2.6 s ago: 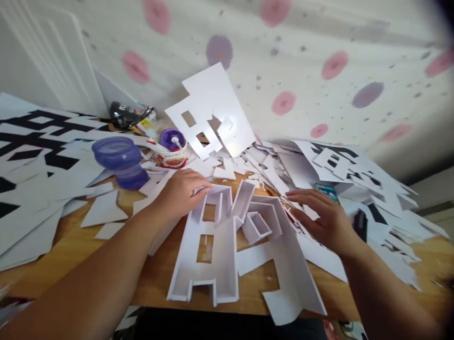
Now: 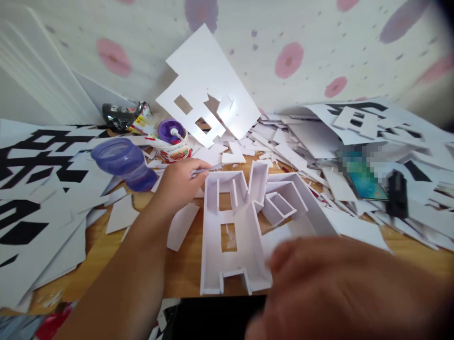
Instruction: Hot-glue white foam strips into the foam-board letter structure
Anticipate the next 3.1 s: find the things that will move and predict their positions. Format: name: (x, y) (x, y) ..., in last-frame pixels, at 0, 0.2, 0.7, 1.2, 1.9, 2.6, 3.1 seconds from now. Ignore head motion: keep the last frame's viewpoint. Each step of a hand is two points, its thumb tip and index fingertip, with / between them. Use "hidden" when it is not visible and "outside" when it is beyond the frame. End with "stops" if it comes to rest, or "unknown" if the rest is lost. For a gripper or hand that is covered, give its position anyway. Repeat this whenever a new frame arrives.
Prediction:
white foam strip: (357, 229) (357, 229) (357, 229) (357, 229) (354, 223) (219, 160) (210, 165)
left hand: (207, 171)/(211, 169) (205, 170)/(206, 166) (207, 170)/(206, 169) (200, 165)/(201, 162) (205, 163)/(207, 161) (204, 163)/(204, 145) (189, 163)/(190, 151)

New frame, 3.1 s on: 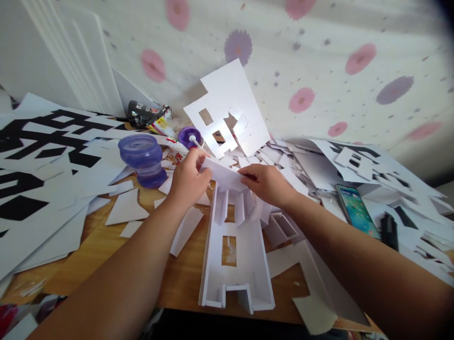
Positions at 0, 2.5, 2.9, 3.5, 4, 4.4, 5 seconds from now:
black utility knife: (389, 231) (389, 231) (406, 245) (342, 227) (265, 204) (260, 205) (257, 202)
right hand: (245, 179)/(236, 180) (392, 237)/(394, 232) (394, 239)/(393, 235) unknown

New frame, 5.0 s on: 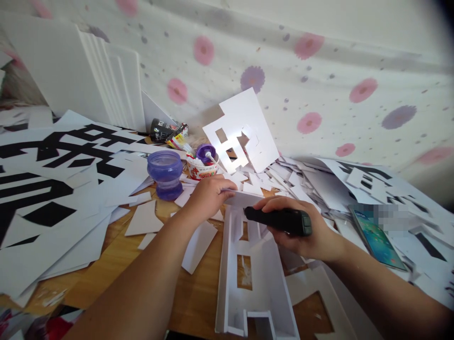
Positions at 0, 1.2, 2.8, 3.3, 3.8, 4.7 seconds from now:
white foam strip: (241, 199) (256, 200) (270, 209) (278, 217) (277, 220) (269, 214)
black utility knife: (279, 220) (432, 167) hidden outside (424, 298) (374, 278)
left hand: (233, 191)/(237, 194) (245, 188)/(247, 187) (264, 223)/(262, 195) (277, 232)/(272, 201) (283, 236)/(273, 200) (279, 226)/(262, 196)
right hand: (276, 229)/(265, 213) (387, 179)/(402, 166) unknown

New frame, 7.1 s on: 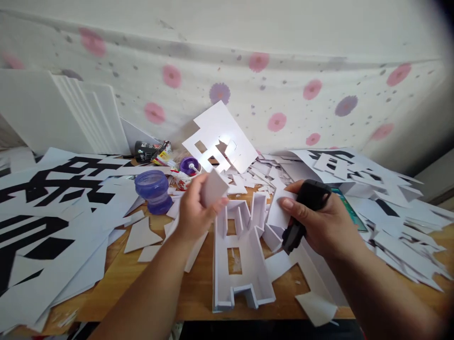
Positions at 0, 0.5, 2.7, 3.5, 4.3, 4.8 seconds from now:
white foam strip: (214, 189) (236, 222) (243, 204) (243, 199) stops
black utility knife: (304, 215) (260, 224) (317, 226) stops
blue hot glue gun: outside outside hidden (302, 201) (304, 206) (303, 205)
left hand: (226, 198)/(213, 176) (253, 232)/(250, 214) (239, 199)/(233, 200) stops
right hand: (279, 198)/(280, 197) (255, 232)/(251, 224) unknown

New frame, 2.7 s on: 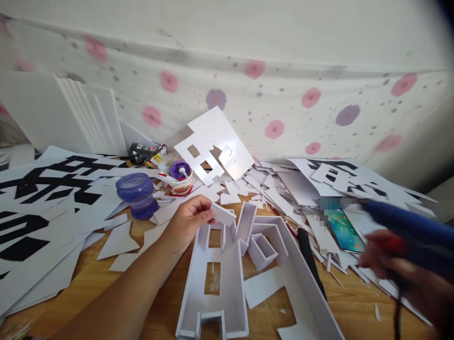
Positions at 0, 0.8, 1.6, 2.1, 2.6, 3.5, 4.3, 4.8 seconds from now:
blue hot glue gun: hidden (287, 225) (287, 232) (285, 232) (287, 231) (291, 233) (287, 235) (264, 227)
left hand: (217, 210)/(212, 210) (221, 209)/(215, 213) (222, 210)/(215, 213) (221, 209)/(215, 213) (221, 210)/(212, 213) (221, 211)/(216, 214) (221, 209)/(214, 212) (227, 211)/(217, 207)

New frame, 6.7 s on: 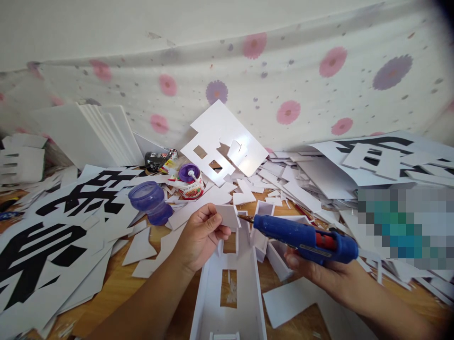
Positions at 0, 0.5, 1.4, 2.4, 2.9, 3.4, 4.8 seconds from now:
white foam strip: (228, 217) (225, 216) (223, 218) (219, 210) (227, 217) (235, 224) (231, 224)
blue hot glue gun: (305, 239) (304, 241) (303, 245) (304, 238) (314, 236) (301, 237) (298, 239)
left hand: (225, 215)/(217, 218) (222, 214)/(216, 214) (223, 212)/(215, 216) (216, 212)/(208, 212) (222, 214)/(217, 215) (227, 219)/(230, 217) (225, 221)/(227, 221)
right hand: (287, 257)/(290, 265) (287, 259)/(289, 265) (289, 262)/(286, 248) (286, 254)/(284, 256) (290, 253)/(286, 245) (282, 254)/(282, 253) (287, 252)/(291, 263)

